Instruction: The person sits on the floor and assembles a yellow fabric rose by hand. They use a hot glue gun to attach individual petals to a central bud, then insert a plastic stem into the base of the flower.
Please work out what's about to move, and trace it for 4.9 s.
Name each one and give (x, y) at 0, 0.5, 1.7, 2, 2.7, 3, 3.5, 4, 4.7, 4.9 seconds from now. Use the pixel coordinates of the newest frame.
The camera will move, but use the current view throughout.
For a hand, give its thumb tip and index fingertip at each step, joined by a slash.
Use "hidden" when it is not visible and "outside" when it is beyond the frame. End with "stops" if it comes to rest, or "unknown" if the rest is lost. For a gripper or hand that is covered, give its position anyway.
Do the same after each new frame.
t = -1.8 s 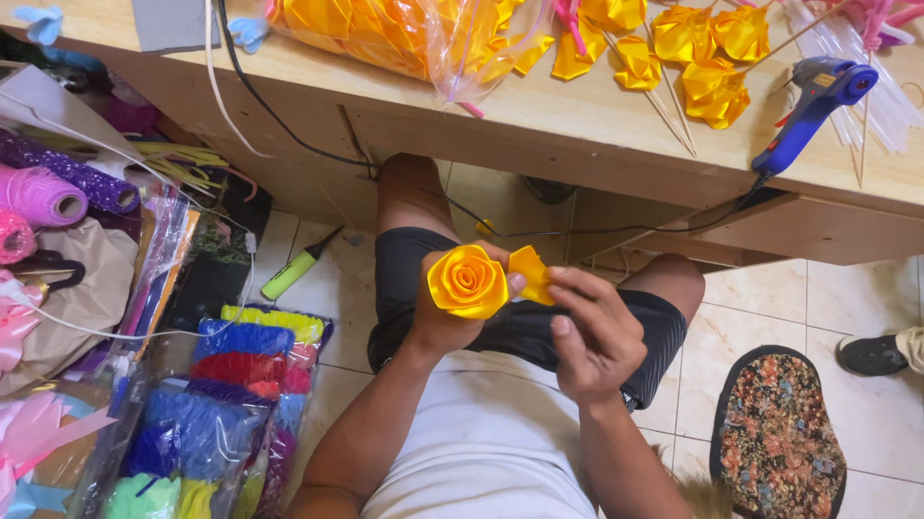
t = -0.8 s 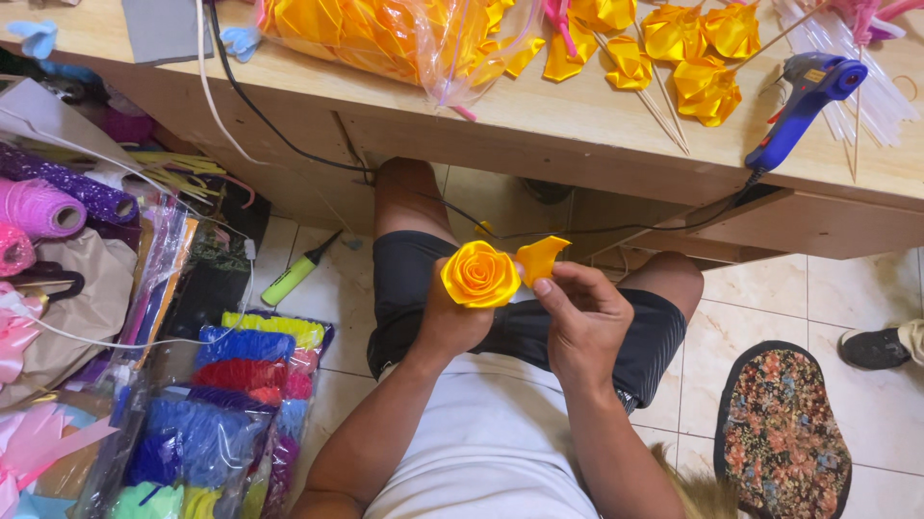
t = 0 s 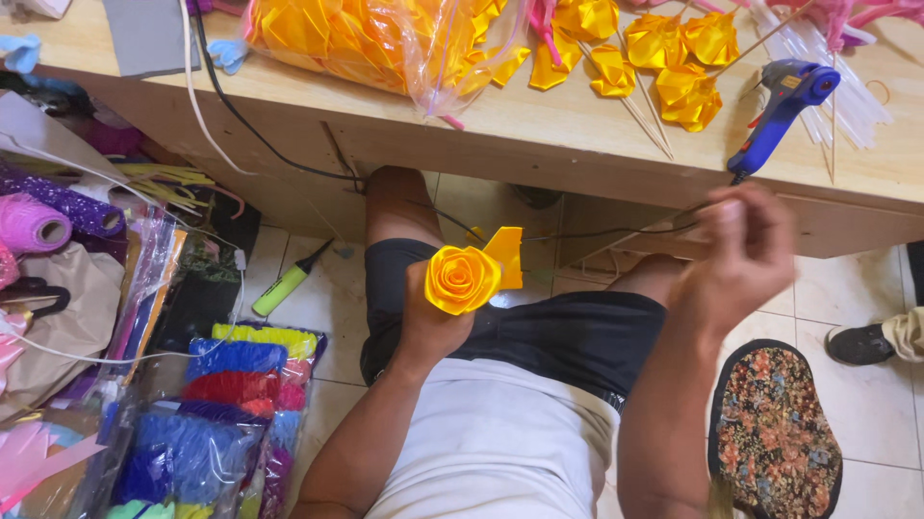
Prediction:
yellow fabric rose on a wooden skewer: (461, 278) (453, 295) (458, 296) (450, 291) (424, 286) (443, 301) (449, 304) (461, 313) (530, 305) (543, 303)
yellow fabric petal: (505, 255) (502, 263) (496, 254) (486, 248) (481, 254) (499, 270) (504, 273) (520, 290) (516, 257) (516, 257)
blue hot glue gun: (784, 108) (807, 90) (589, 292) (582, 307) (625, 264) (804, 147) (794, 92) (764, 105) stops
left hand: (494, 291)/(471, 262) (501, 289)/(481, 283) (497, 290)/(482, 280) (488, 276)/(476, 273) (464, 276)/(458, 277) (495, 298)/(479, 281) (498, 300)/(484, 283) (514, 314)/(490, 310) (504, 283)/(498, 283) (515, 309)/(508, 287)
right hand: (727, 196)/(740, 192) (757, 106)/(770, 101) (574, 300)/(582, 315) (568, 318)/(578, 327) (608, 274)/(611, 286) (768, 158)/(777, 174) (740, 111)/(766, 116) (775, 155)/(813, 142) (502, 352)/(557, 244) (489, 313)/(499, 292)

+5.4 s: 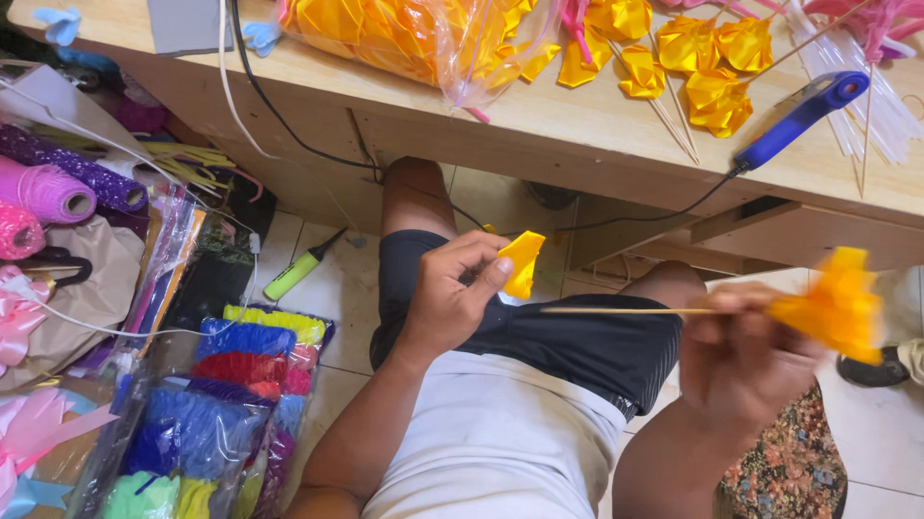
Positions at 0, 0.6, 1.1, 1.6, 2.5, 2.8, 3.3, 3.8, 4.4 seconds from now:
yellow fabric rose on a wooden skewer: (834, 306) (571, 281) (555, 284) (551, 280) (546, 285) (544, 285) (546, 298) (530, 309) (532, 324)
yellow fabric petal: (521, 262) (522, 281) (520, 292) (519, 290) hidden hidden hidden hidden hidden
left hand: (510, 253)/(513, 274) (519, 282)/(515, 291) (525, 291)/(520, 301) (526, 295)/(522, 288) (532, 307)/(500, 258) (534, 295)/(499, 255) (556, 360)/(553, 236) (563, 374)/(564, 307) (571, 375)/(573, 292)
right hand: (748, 316)/(756, 304) (557, 288)/(553, 291) (548, 297)/(540, 294) (544, 301)/(536, 291) (534, 313)/(531, 301) (529, 305)/(524, 299) (522, 348)/(542, 321) (544, 361)/(535, 346) (558, 369)/(536, 338)

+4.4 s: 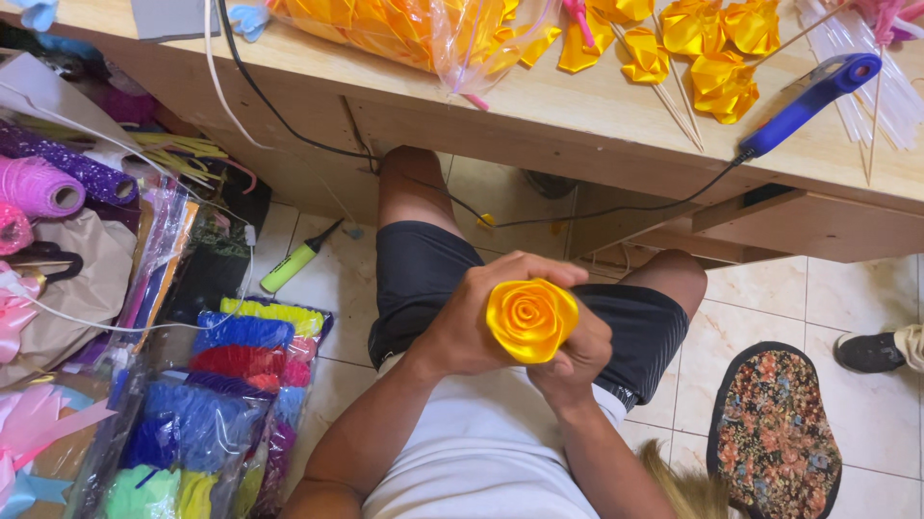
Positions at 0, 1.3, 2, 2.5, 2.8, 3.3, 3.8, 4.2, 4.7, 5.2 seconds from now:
yellow fabric rose on a wooden skewer: (530, 319) (470, 268) (467, 300) (469, 278) (448, 266) (433, 256) (435, 264) (433, 271) (508, 313) (498, 281)
yellow fabric petal: (645, 52) (641, 52) (597, 203) (536, 272) (527, 247) (504, 240) (503, 244) (515, 282) (565, 323) (577, 265)
blue hot glue gun: (811, 101) (811, 101) (811, 101) (811, 101) (815, 95) (755, 234) (609, 283) (638, 245) (563, 224) (703, 224)
left hand: (571, 371)/(572, 286) (521, 284)/(489, 240) (533, 300)/(512, 276) (520, 279)/(512, 264) (508, 254)/(499, 243) (489, 246)/(474, 230) (493, 248)/(475, 239) (498, 280)/(487, 266) (551, 324)/(539, 318) (569, 278)/(559, 258)
right hand: (556, 364)/(535, 331) (628, 68)/(657, 27) (615, 201)/(633, 166) (659, 213)/(680, 196) (784, 84)/(805, 117) (744, 254)/(735, 225) (583, 295)/(577, 305) (597, 262)/(616, 244) (577, 251)/(538, 244) (687, 256)/(679, 216)

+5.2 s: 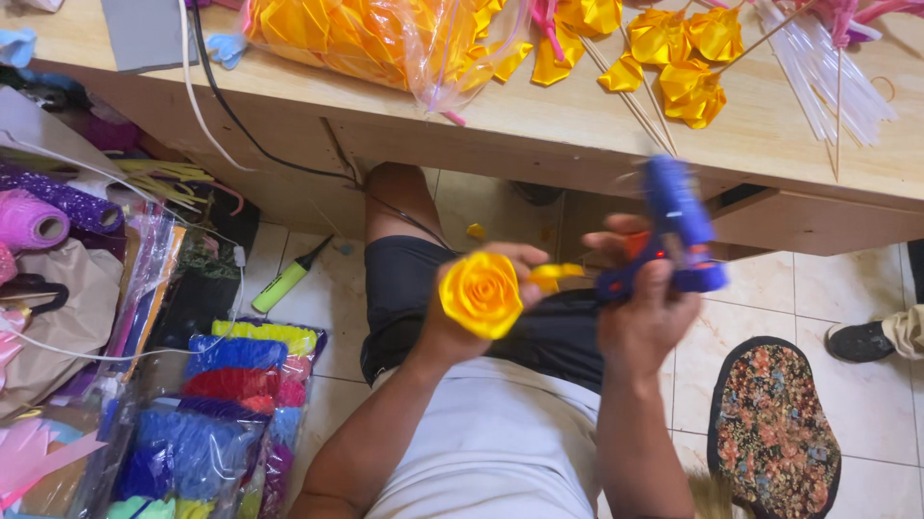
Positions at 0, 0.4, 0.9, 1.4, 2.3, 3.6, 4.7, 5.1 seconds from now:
yellow fabric rose on a wooden skewer: (481, 294) (580, 87) (573, 250) (500, 269) (503, 273) (518, 304) (531, 302) (568, 102)
yellow fabric petal: (554, 275) (565, 188) (578, 92) (578, 92) (578, 92) (578, 92) (578, 92) (588, 84)
blue hot glue gun: (671, 231) (789, 214) (675, 192) (563, 177) (562, 183) (560, 197) (607, 215) (679, 224)
translucent glue stick: hidden hidden hidden hidden (785, 122) (679, 364) (663, 375) (702, 386)
left hand: (549, 288)/(539, 268) (578, 105)/(565, 99) (622, 267)/(615, 214) (554, 270)/(536, 236) (552, 276)/(534, 238) (563, 283)/(550, 262) (574, 284)/(569, 276) (547, 122)/(547, 114)
right hand: (661, 261)/(653, 222) (768, 247)/(756, 213) (660, 232)/(641, 205) (805, 95)/(803, 82) (784, 101)/(777, 96) (644, 324)/(664, 318) (572, 252)/(565, 219) (641, 250)/(642, 223)

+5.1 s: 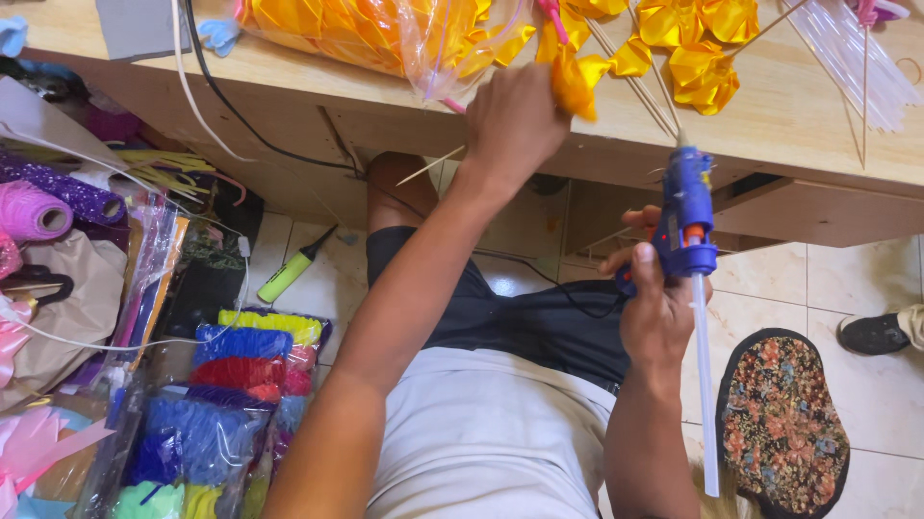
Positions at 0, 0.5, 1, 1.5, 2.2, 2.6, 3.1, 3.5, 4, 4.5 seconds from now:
yellow fabric rose on a wooden skewer: (573, 87) (588, 82) (421, 217) (444, 229) (448, 234) (442, 232) (430, 232) (422, 248) (445, 254) (456, 259)
yellow fabric petal: (593, 68) (539, 133) (478, 205) (498, 222) (501, 222) (494, 216) (489, 213) (498, 236) (517, 247) (524, 262)
blue hot glue gun: (686, 216) (673, 235) (617, 258) (590, 263) (584, 263) (572, 273) (571, 283) (771, 183) (815, 74) (789, 90)
translucent glue stick: (706, 383) (718, 400) (740, 382) (733, 374) (734, 372) (728, 375) (726, 385) (867, 297) (895, 81) (878, 84)
left hand: (551, 109)/(551, 100) (575, 99)/(573, 87) (469, 209)/(455, 208) (493, 231)/(479, 215) (499, 238)/(479, 216) (489, 224)/(477, 214) (486, 217)/(473, 209) (487, 242)/(475, 224) (507, 254)/(495, 236) (513, 269)/(503, 247)
right hand: (646, 243)/(647, 214) (634, 270)/(633, 236) (602, 293)/(584, 267) (574, 278)/(570, 276) (571, 276)/(565, 294) (562, 283)/(560, 305) (559, 294)/(564, 318) (748, 189)/(744, 198) (770, 78)/(783, 100) (781, 156)/(825, 152)

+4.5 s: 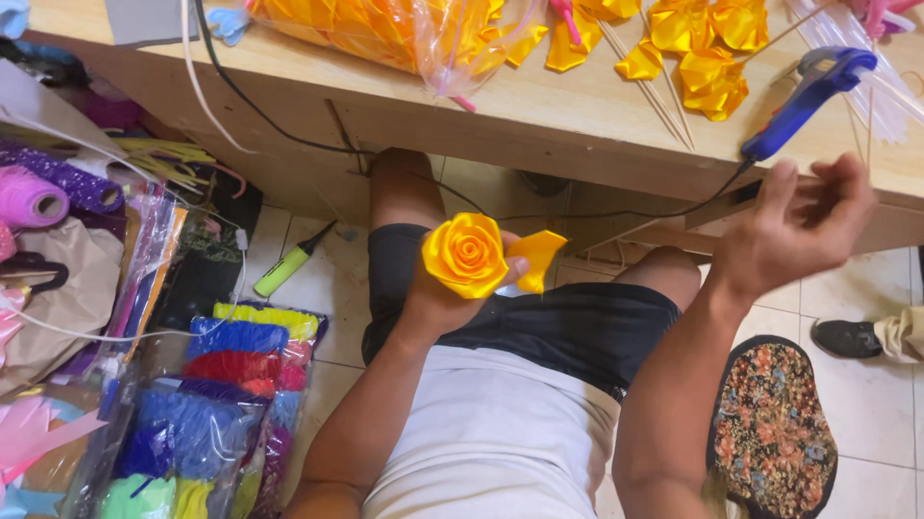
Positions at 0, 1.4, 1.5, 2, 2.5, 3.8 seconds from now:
yellow fabric rose on a wooden skewer: (465, 255) (888, 209) (892, 258) (587, 274) (560, 271) (557, 277)
yellow fabric petal: (536, 259) (525, 287) (516, 268) (508, 266) (517, 284) hidden
left hand: (523, 266)/(512, 244) (520, 284)/(523, 280) (510, 264)/(513, 266) (503, 262)/(506, 265) (516, 275)/(520, 274) (539, 309)/(517, 256)
right hand: (794, 159)/(839, 157) (852, 237)/(850, 206) (897, 275)/(904, 240) (574, 272)/(570, 282) (550, 281)/(546, 281) (543, 306)/(542, 299)

